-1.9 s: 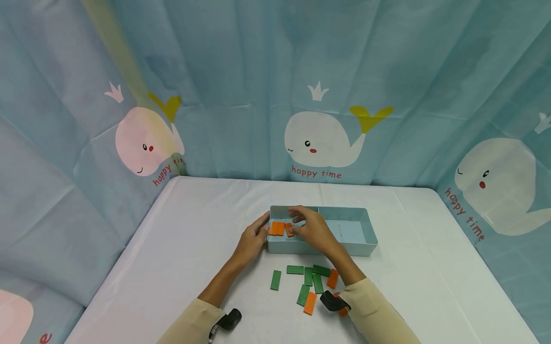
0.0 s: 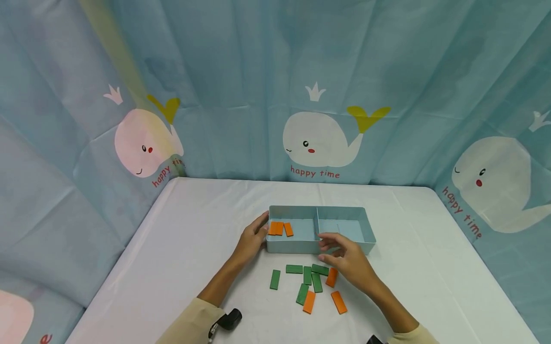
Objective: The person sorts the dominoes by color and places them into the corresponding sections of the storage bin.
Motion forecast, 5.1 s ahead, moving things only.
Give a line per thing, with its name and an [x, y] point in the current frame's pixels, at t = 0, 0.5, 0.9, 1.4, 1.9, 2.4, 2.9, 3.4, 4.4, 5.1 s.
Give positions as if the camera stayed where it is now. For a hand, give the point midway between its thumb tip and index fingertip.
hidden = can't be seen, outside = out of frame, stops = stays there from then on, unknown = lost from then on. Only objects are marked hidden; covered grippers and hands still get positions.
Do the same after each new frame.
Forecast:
orange domino: [331, 277] [331, 277] [331, 277] [331, 277] [332, 275] [333, 273] [333, 273] [332, 269] [321, 257] [314, 247]
right hand: [313, 249] [320, 257] [325, 262] [329, 268] [324, 274] [328, 273] [329, 272] [328, 269] [317, 258] [310, 247]

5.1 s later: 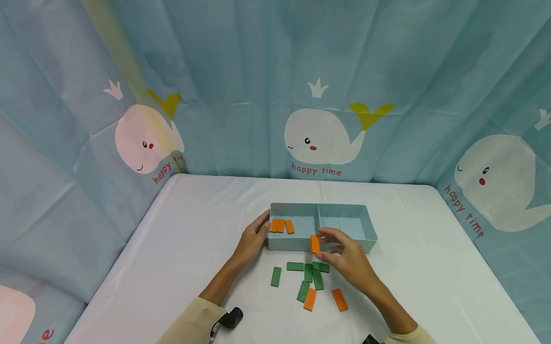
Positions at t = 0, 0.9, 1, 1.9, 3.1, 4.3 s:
orange domino: [315, 245] [303, 230] [302, 229] [288, 225] [278, 230] [272, 235]
right hand: [311, 245] [298, 230] [298, 228] [283, 223] [273, 227] [275, 224]

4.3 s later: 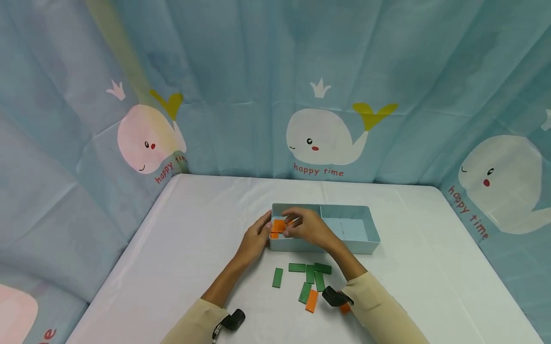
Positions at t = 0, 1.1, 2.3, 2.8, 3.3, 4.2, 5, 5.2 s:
orange domino: [343, 307] [343, 307] [343, 307] [343, 307] [343, 307] [343, 307] [341, 299] [340, 296]
right hand: [277, 225] [294, 230] [316, 258] [321, 271] [326, 284] [333, 300] stops

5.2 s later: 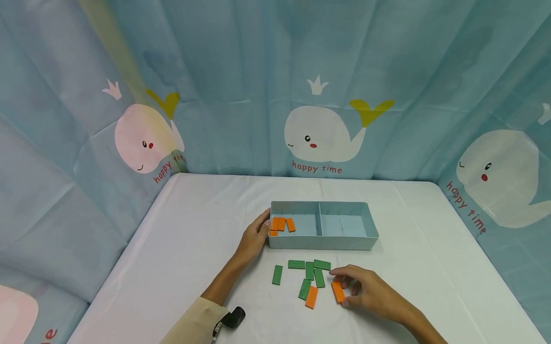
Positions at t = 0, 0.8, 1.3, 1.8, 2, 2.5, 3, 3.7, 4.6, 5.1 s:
orange domino: [338, 292] [331, 272] [326, 256] [322, 243] [319, 240] [308, 230] [301, 226] [293, 224] [285, 227] [285, 229]
right hand: [330, 293] [324, 271] [321, 255] [317, 242] [313, 239] [303, 229] [296, 223] [287, 221] [278, 223] [278, 225]

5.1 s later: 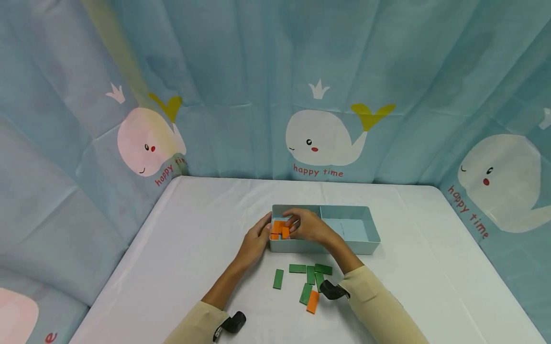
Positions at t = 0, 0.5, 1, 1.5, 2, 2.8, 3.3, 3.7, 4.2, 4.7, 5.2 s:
right hand: [280, 229] [280, 231] [278, 226] [283, 223] [289, 231] [300, 251] [305, 266] [309, 275] [310, 281] [311, 289] [311, 291]

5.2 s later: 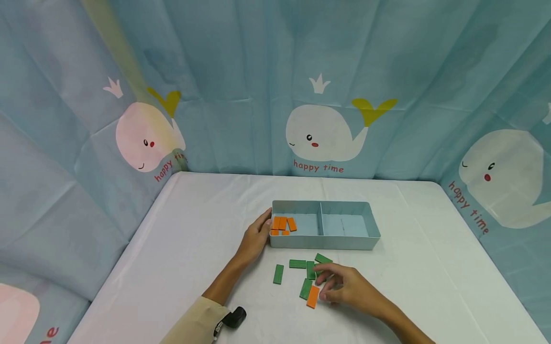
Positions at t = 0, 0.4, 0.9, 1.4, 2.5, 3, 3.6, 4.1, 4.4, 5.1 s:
orange domino: [313, 297] [312, 295] [308, 294] [308, 293] [309, 283] [310, 258] [311, 239] [309, 232] [306, 229] [301, 223]
right hand: [311, 287] [308, 289] [301, 294] [301, 296] [303, 282] [306, 257] [306, 239] [305, 230] [302, 227] [296, 222]

